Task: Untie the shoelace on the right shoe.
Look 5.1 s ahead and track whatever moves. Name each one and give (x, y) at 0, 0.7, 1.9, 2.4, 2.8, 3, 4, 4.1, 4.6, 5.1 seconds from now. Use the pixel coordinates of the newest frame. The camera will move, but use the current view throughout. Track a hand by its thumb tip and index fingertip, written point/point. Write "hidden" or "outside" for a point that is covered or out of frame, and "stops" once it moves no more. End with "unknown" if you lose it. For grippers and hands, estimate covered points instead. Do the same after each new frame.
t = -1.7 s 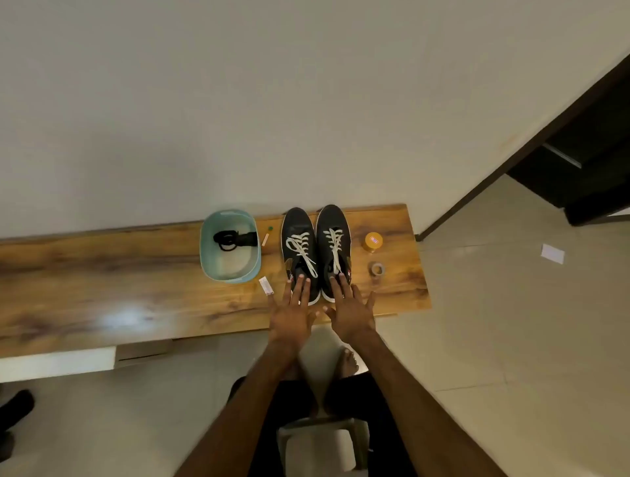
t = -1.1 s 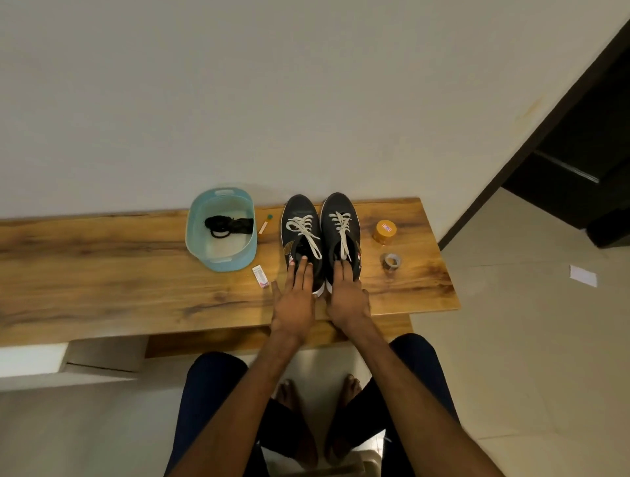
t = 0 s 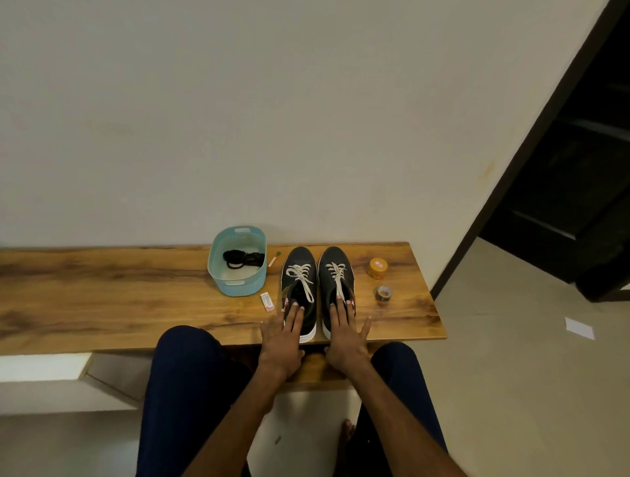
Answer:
white shoelace: (338, 277) (338, 282) (342, 285) (337, 284) (342, 283) (343, 283) (348, 288) (347, 288) (334, 285) (337, 279)
left hand: (304, 349)/(299, 305) (324, 279)/(323, 269) (333, 295)/(325, 274) (333, 294)/(329, 269) (337, 296)/(335, 268) (342, 287)/(337, 268) (342, 287)/(343, 277) (342, 282)/(343, 276) (289, 254)/(276, 251) (340, 286)/(340, 274)
right hand: (325, 349)/(335, 302) (349, 285)/(342, 282) (369, 263)/(368, 260) (349, 282)/(344, 265) (361, 268)/(359, 267) (355, 282)/(354, 273) (381, 258)/(365, 270) (382, 261)/(368, 272) (347, 278)/(343, 272) (346, 284)/(343, 283)

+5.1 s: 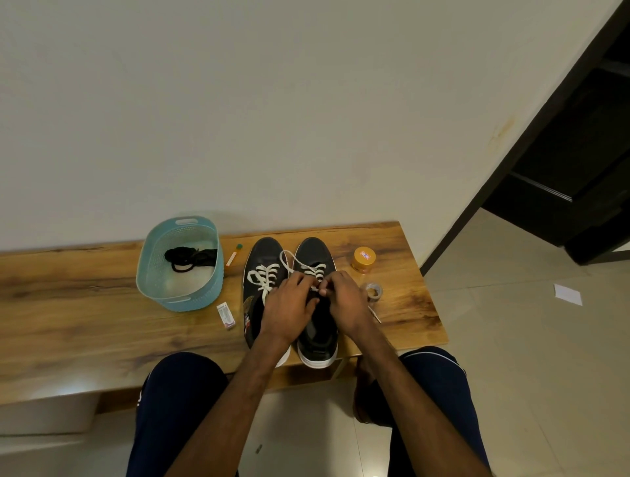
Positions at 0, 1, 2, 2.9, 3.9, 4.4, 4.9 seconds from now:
left hand: (317, 296)/(316, 279) (313, 281)/(311, 278) (318, 284)/(314, 285) (214, 240)/(229, 253) (318, 290)/(315, 280) (300, 279)/(307, 267) (274, 253)/(277, 255)
right hand: (324, 292)/(321, 291) (324, 284)/(323, 285) (318, 286)/(321, 284) (369, 249)/(356, 260) (325, 299)/(333, 298) (329, 300)/(333, 298) (330, 309)/(331, 293)

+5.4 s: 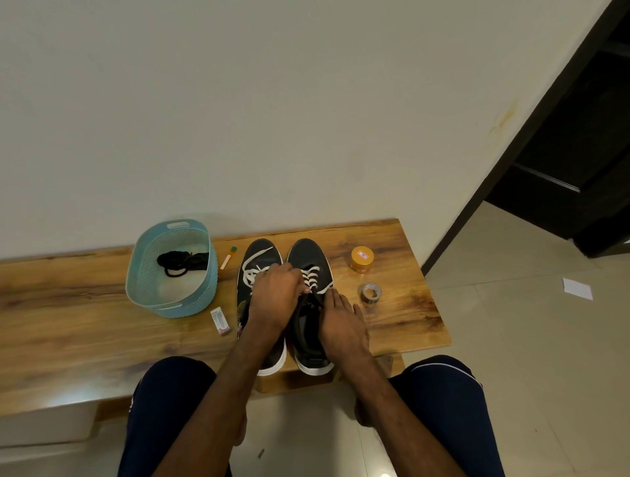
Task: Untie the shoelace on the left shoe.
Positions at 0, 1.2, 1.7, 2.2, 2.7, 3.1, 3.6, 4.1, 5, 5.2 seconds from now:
left hand: (306, 279)/(299, 277) (306, 302)/(292, 279) (307, 305)/(286, 276) (305, 299)/(280, 272) (304, 298)/(278, 271) (305, 297)/(271, 271) (301, 296)/(266, 268) (307, 292)/(290, 263) (307, 282)/(303, 273) (291, 271)/(290, 271)
right hand: (323, 314)/(330, 285) (305, 295)/(306, 291) (305, 289)/(313, 286) (308, 296)/(310, 280) (309, 299)/(307, 297) (321, 278)/(323, 281) (311, 297)/(307, 287) (346, 268)/(345, 270) (316, 306)/(321, 289) (318, 316)/(326, 285)

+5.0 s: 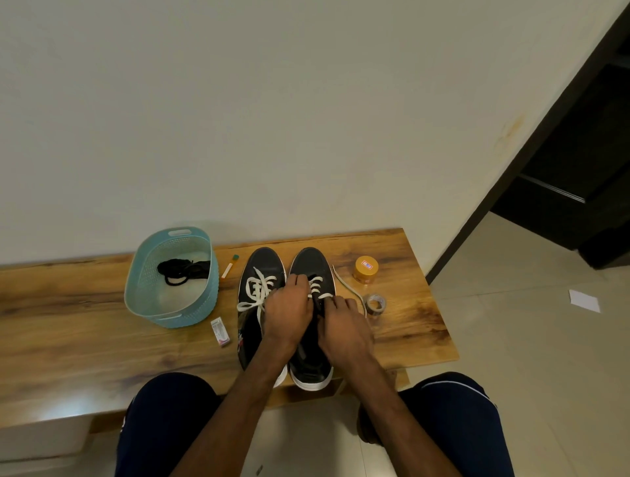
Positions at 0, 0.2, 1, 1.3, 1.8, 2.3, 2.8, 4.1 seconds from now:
white shoelace: (317, 288) (314, 287) (313, 287) (309, 288) (304, 288) (313, 287) (306, 285) (310, 288)
left hand: (311, 292)/(307, 283) (295, 281)/(293, 281) (296, 277)/(299, 276) (267, 261)/(271, 257) (234, 258)/(242, 253) (302, 290)/(301, 280) (303, 299)/(288, 270) (310, 315)/(307, 290)
right hand: (320, 317)/(325, 300) (322, 328)/(331, 295) (323, 324)/(335, 291) (323, 326)/(335, 293) (323, 328)/(334, 295) (322, 329)/(335, 295) (311, 304)/(311, 284) (316, 298)/(314, 294)

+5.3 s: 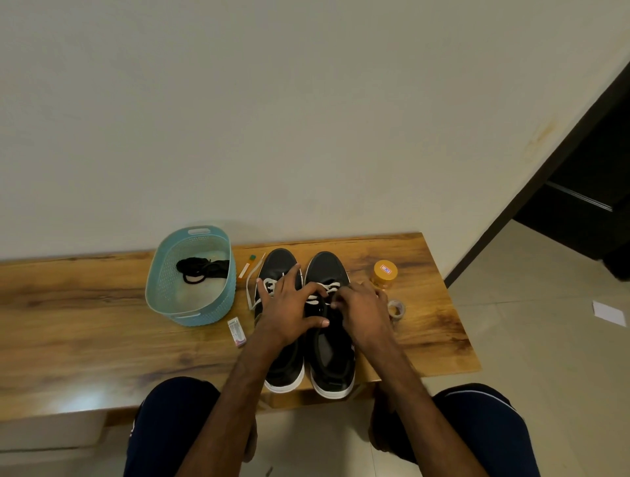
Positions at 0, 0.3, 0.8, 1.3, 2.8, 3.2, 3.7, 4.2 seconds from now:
white shoelace: (329, 291) (337, 291) (342, 289) (335, 289) (338, 289) (337, 289) (326, 289) (337, 289)
left hand: (328, 319)/(324, 291) (328, 320)/(324, 292) (332, 298)/(332, 287) (327, 311)/(321, 282) (328, 287)/(322, 285) (332, 296)/(325, 296) (291, 256)/(274, 255) (328, 296)/(325, 283)
right hand: (339, 303)/(335, 293) (391, 288)/(393, 278) (386, 279)/(390, 284) (326, 327)/(338, 309) (339, 322)/(351, 283) stops

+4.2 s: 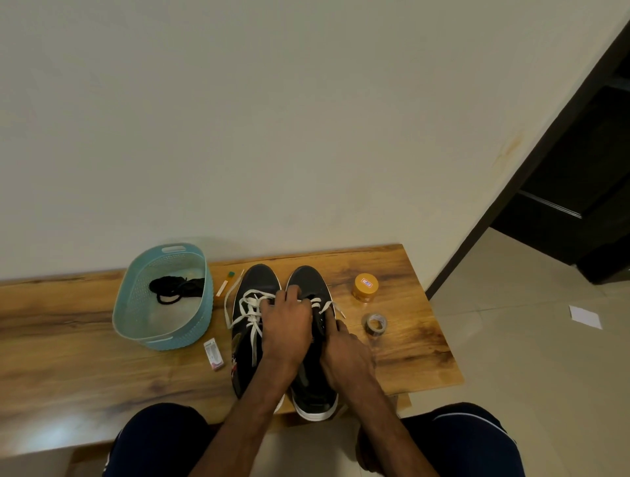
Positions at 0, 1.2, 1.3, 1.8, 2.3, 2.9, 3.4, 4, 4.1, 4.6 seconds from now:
white shoelace: (317, 305) (312, 305) (317, 302) (303, 305) (317, 305) (322, 305) (309, 302) stops
left hand: (308, 313)/(304, 299) (312, 342)/(304, 302) (312, 342)/(304, 301) (313, 340)/(304, 302) (312, 341)/(304, 304) (315, 341)/(305, 295) (302, 303)/(305, 293) (304, 295)/(303, 293) (304, 297)/(302, 295) (304, 293)/(298, 280)
right hand: (321, 341)/(332, 301) (319, 307)/(318, 302) (340, 295)/(341, 291) (314, 311)/(307, 297) (361, 294)/(356, 280) (385, 282)/(386, 282) (304, 324)/(318, 302) (321, 329)/(330, 294) (319, 334)/(321, 293) (325, 336)/(333, 297)

